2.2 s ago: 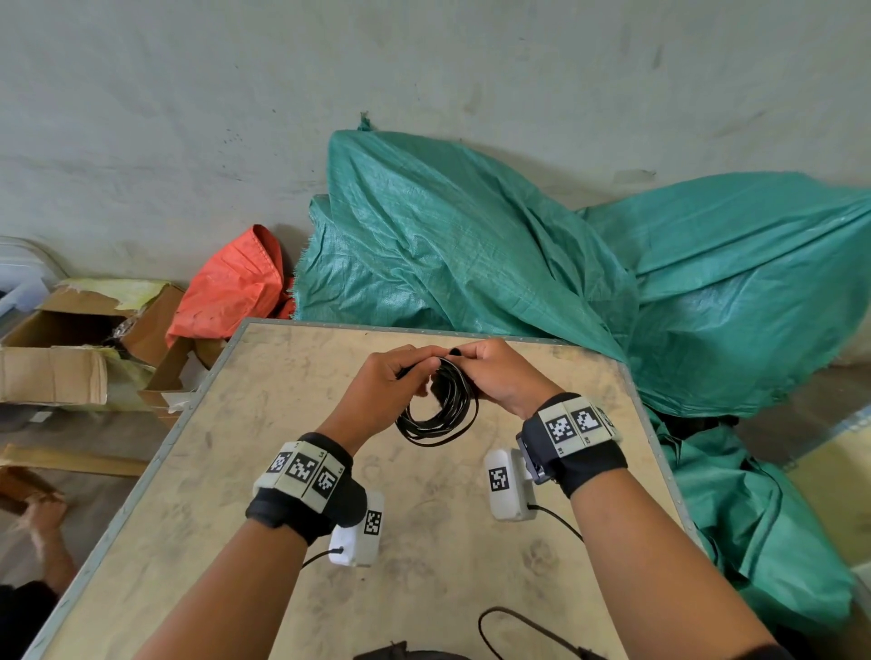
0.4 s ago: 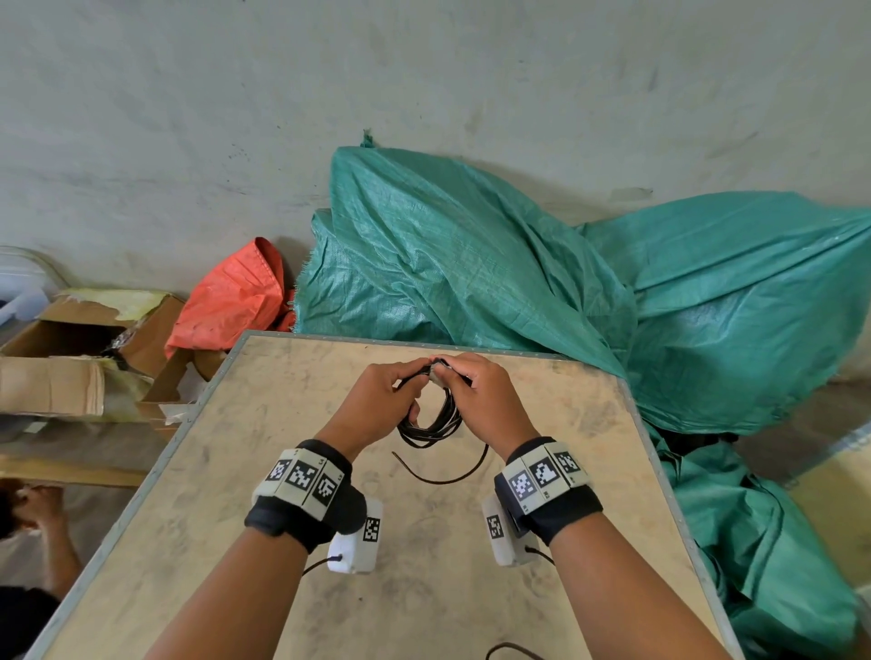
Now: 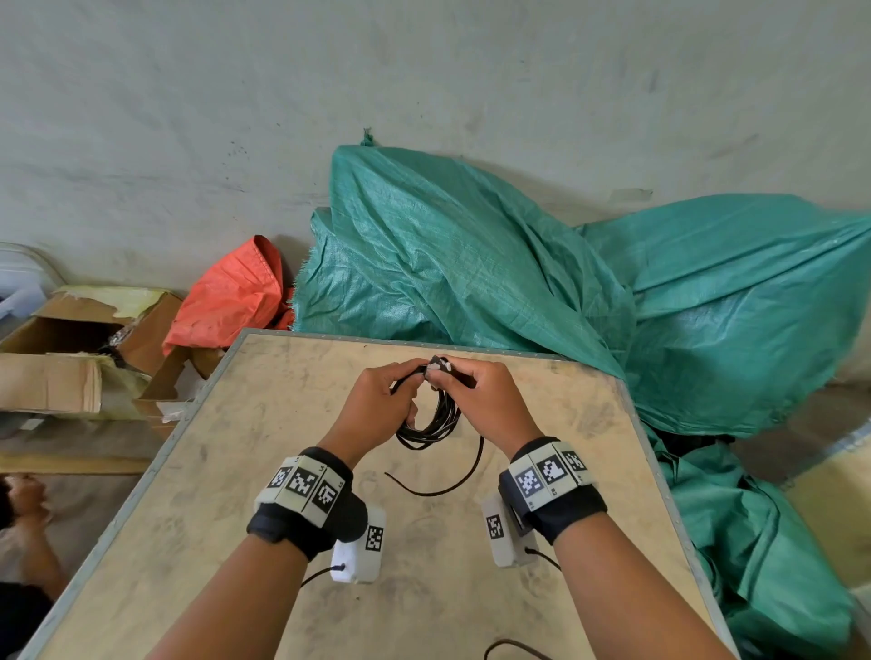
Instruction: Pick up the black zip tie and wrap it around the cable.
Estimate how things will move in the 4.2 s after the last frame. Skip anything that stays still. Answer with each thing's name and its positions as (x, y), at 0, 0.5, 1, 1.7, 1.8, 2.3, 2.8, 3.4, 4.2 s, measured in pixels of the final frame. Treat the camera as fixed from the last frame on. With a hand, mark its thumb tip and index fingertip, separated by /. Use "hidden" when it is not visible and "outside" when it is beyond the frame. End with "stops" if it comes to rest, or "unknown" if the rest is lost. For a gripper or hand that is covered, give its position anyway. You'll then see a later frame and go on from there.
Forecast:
coiled black cable: (429, 408) (439, 410) (439, 411) (446, 396) (447, 401) (441, 387) (442, 391) (442, 394) (436, 389)
black zip tie: (440, 363) (438, 367) (438, 368) (423, 367) (418, 374) (416, 392) (414, 409) (428, 427) (445, 422)
left hand: (414, 373)/(433, 359) (428, 376)/(430, 356) (426, 379)/(434, 395) (431, 379)/(437, 380) (432, 377)/(441, 370) (422, 368)/(432, 372) (422, 376)/(435, 380) (422, 368)/(429, 391) (418, 351)/(435, 341)
right hand: (432, 369)/(426, 372) (437, 369)/(429, 368) (434, 372)/(440, 352) (452, 376)/(437, 359) (448, 375)/(434, 354) (450, 368)/(441, 350) (451, 363)/(455, 339) (447, 366)/(448, 344) (454, 359)/(438, 345)

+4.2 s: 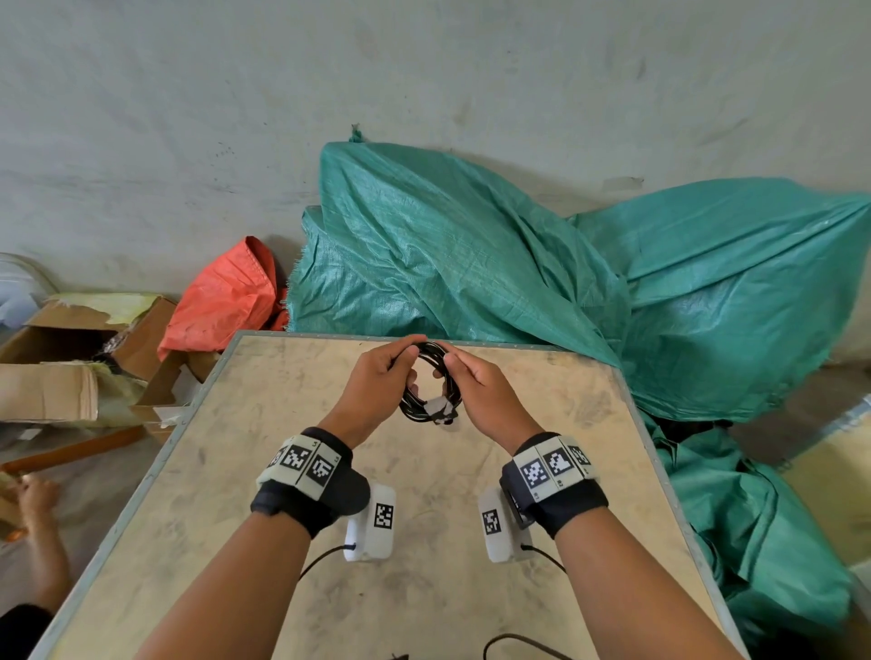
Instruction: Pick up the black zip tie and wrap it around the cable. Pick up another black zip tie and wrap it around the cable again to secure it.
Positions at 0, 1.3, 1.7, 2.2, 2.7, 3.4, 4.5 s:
coiled black cable: (430, 384) (512, 432) (588, 475) (608, 506) (596, 496) (507, 441) (467, 414)
black zip tie: (441, 416) (519, 469) (595, 516) (617, 547) (603, 537) (510, 482) (482, 449)
black zip tie: hidden hidden (647, 584) (638, 576) (622, 491) (541, 387) (478, 367)
left hand: (411, 346)/(428, 335) (492, 388)/(515, 381) (572, 430)/(593, 426) (591, 461)/(610, 458) (580, 451)/(602, 447) (498, 395)/(520, 386) (456, 374)/(481, 369)
right hand: (447, 353)/(431, 339) (553, 399)/(541, 380) (692, 573)/(663, 541) (643, 585)/(634, 552) (629, 483)/(624, 479) (517, 395)/(521, 412) (463, 395)/(468, 363)

